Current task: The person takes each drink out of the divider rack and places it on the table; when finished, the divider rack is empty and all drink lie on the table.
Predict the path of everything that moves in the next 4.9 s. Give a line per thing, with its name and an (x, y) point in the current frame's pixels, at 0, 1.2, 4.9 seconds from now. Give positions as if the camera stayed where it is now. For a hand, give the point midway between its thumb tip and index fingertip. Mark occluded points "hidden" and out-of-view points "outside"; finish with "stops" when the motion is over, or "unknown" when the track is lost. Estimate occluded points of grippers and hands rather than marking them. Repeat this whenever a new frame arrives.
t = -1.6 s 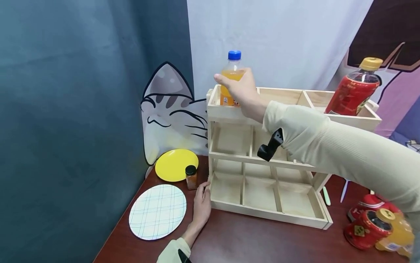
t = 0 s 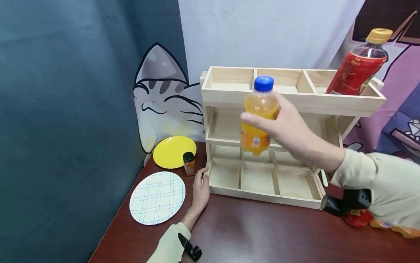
orange soda bottle with blue cap: (259, 117) (256, 204) (415, 243)
right hand: (246, 108) (250, 201) unknown

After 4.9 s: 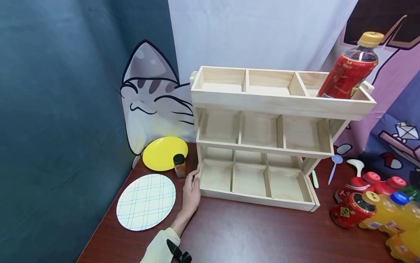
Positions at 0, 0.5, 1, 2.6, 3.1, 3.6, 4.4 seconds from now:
red-labeled tea bottle with yellow cap: (348, 72) (348, 72) (348, 72) hidden hidden (354, 119) (318, 194)

